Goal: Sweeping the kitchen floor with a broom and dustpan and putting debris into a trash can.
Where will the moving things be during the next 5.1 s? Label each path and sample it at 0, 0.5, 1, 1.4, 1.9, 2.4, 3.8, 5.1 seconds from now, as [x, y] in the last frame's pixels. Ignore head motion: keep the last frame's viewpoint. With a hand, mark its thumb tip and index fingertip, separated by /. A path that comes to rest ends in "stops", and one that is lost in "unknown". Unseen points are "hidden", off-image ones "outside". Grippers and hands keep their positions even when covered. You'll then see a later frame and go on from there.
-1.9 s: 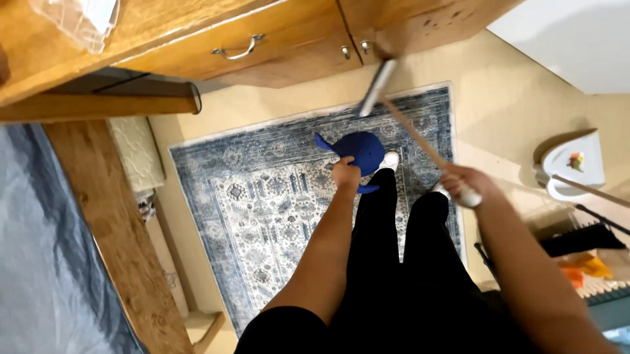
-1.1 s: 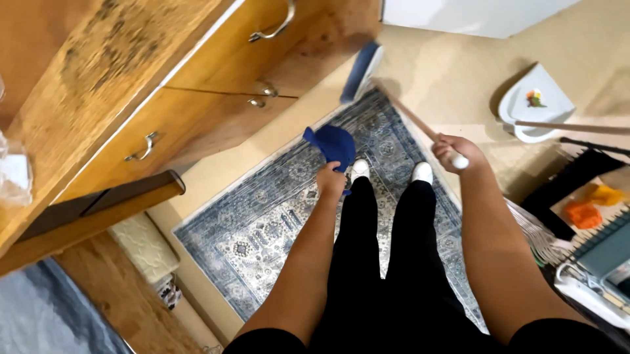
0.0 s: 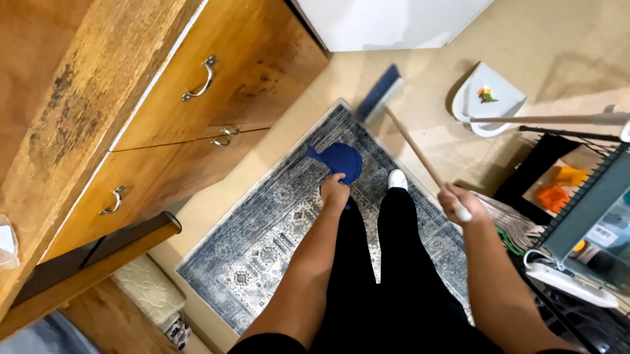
broom with blue bristles: [406, 136] [356, 112] [430, 130] [408, 135] [409, 148] [429, 173] [448, 175] [430, 172]
blue cloth mat: [339, 162] [358, 156] [354, 159] [366, 161] [368, 156] [360, 156] [409, 80] [404, 92]
left hand: [340, 183]/[345, 176] [343, 183]/[348, 177] [347, 182]/[352, 176] [350, 181]/[356, 175] [349, 175]/[354, 166] [345, 170]/[348, 155] [394, 106]/[395, 77] [389, 136]/[379, 123]
right hand: [448, 181]/[449, 190] [397, 143]/[400, 150] [456, 181]/[455, 192] [436, 195]/[432, 194] [430, 195]/[425, 202] [453, 233]/[448, 240] [469, 229]/[464, 236] [429, 181]/[427, 188]

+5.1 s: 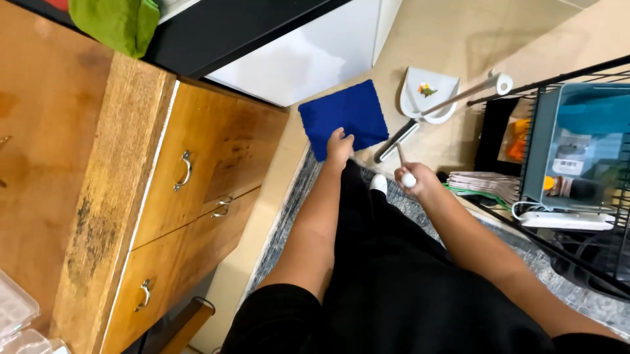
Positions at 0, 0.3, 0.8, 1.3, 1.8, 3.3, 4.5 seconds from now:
broom with blue bristles: [401, 153] [409, 143] [405, 139] [391, 124] [387, 119] [406, 90] [425, 107]
white long-handled dustpan: [429, 94] [429, 94] [429, 94] [429, 94] [429, 94] [443, 8] [377, 59]
left hand: [352, 136]/[341, 129] [350, 124]/[339, 117] [352, 119]/[352, 114] [331, 84]/[334, 84] [316, 90]/[317, 88] [415, 2]/[416, 6] [354, 38]/[354, 35]
right hand: [404, 162]/[404, 168] [413, 143]/[411, 147] [411, 144]/[407, 149] [394, 122]/[390, 123] [393, 117]/[388, 121] [392, 127]/[388, 125] [377, 132]/[387, 139]

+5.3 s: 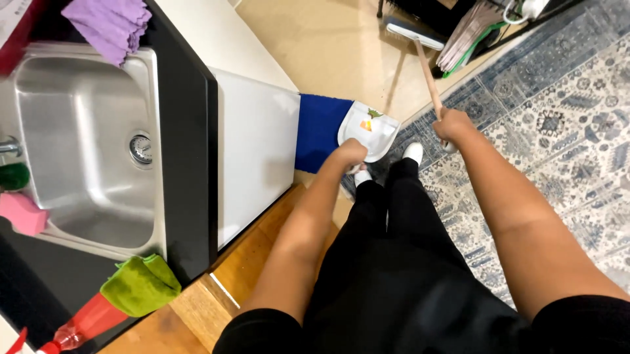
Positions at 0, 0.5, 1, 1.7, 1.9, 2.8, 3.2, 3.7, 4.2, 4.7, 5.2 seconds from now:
broom with blue bristles: [428, 75] [420, 101] [428, 123] [413, 113] [431, 125] [373, 4] outside [386, 22] [434, 56] [420, 23] [414, 51]
white long-handled dustpan: [367, 132] [378, 123] [386, 119] [390, 105] [390, 115] [364, 81] [369, 51] [377, 35] [386, 53] [413, 90] [455, 96]
left hand: [360, 156]/[365, 158] [382, 147]/[380, 151] [380, 145]/[382, 148] [411, 132]/[407, 133] [410, 132]/[405, 132] [385, 105]/[378, 106] [402, 69]/[398, 75] [409, 53]/[401, 57] [406, 71]/[403, 76] [437, 115]/[430, 117] [478, 100]/[477, 105]
right hand: [436, 121]/[442, 113] [428, 152]/[432, 143] [464, 152]/[463, 144] [448, 159]/[445, 147] [472, 156]/[468, 146] [410, 43]/[416, 27] [399, 3]/outside [446, 56]/[442, 46] [502, 65]/[495, 59] [486, 46]/[475, 39] [467, 55]/[467, 48]

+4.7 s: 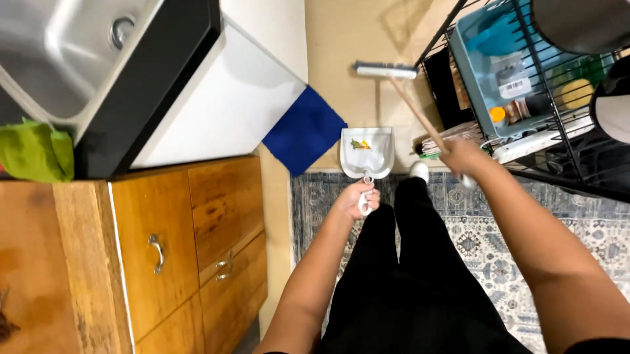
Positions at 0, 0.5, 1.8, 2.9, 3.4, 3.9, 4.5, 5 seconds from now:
broom with blue bristles: [413, 108] [404, 125] [397, 175] [422, 139] [419, 146] [361, 175] [333, 186] [392, 160]
white long-handled dustpan: [367, 151] [392, 180] [381, 185] [357, 162] [328, 149] [319, 150] [310, 149] [324, 157]
left hand: [373, 184]/[368, 182] [410, 197]/[407, 200] [404, 199]/[401, 203] [332, 205]/[335, 199] [301, 174]/[301, 171] [308, 167]/[307, 165] [294, 163]/[294, 158] [298, 171]/[298, 167]
right hand: [440, 163]/[440, 153] [434, 160]/[439, 155] [439, 207]/[437, 199] [435, 199]/[435, 192] [407, 199]/[410, 196] [334, 221]/[341, 221] [336, 233]/[340, 229] [377, 204]/[379, 205]

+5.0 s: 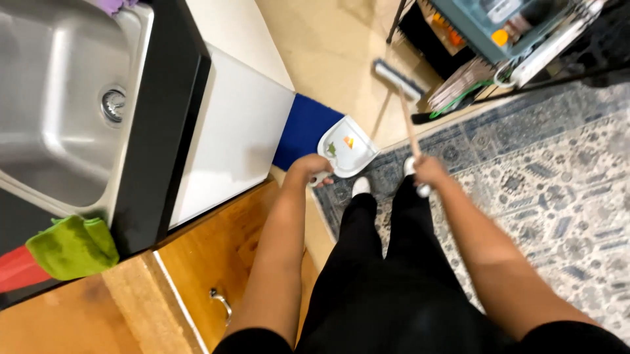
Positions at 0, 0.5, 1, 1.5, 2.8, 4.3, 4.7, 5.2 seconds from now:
broom with blue bristles: [408, 120] [383, 160] [330, 137] [275, 152] [192, 154] [192, 151] [192, 151] hidden
white long-handled dustpan: [346, 147] [346, 143] [330, 139] [293, 140] [271, 141] [297, 134] stops
left hand: [329, 171]/[327, 167] [330, 177]/[328, 176] [294, 168]/[293, 169] [272, 166]/[271, 163] [270, 152]/[250, 155] [262, 113]/[262, 114] [334, 30]/[329, 28] outside
right hand: [414, 167]/[415, 168] [416, 176]/[415, 178] [365, 156]/[365, 159] [302, 158]/[305, 163] [247, 140]/[249, 147] [252, 127]/[261, 139] [352, 15]/[350, 22] outside

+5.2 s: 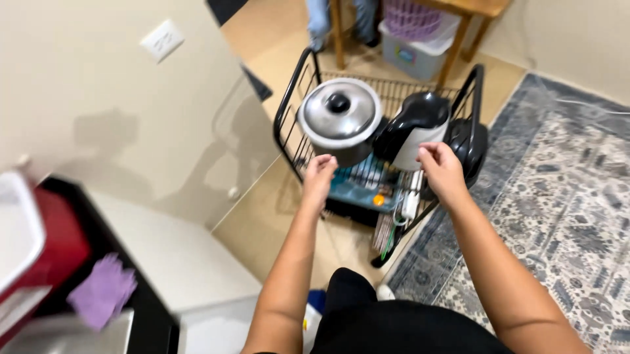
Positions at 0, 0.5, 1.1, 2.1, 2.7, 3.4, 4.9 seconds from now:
black wire rolling cart: [379, 152] [394, 161] [394, 166] [384, 158] [334, 163] [261, 158] [241, 169]
left hand: [334, 160]/[329, 157] [300, 97]/[291, 90] [303, 103]/[303, 109] [282, 100]/[287, 108] [207, 170]/[216, 176] [127, 200]/[142, 205] [101, 213]/[107, 225]
right hand: [420, 151]/[420, 146] [490, 119]/[509, 118] [499, 128]/[490, 127] [474, 106]/[473, 116] [380, 79]/[385, 89] [261, 70]/[268, 80] [220, 81]/[229, 92]

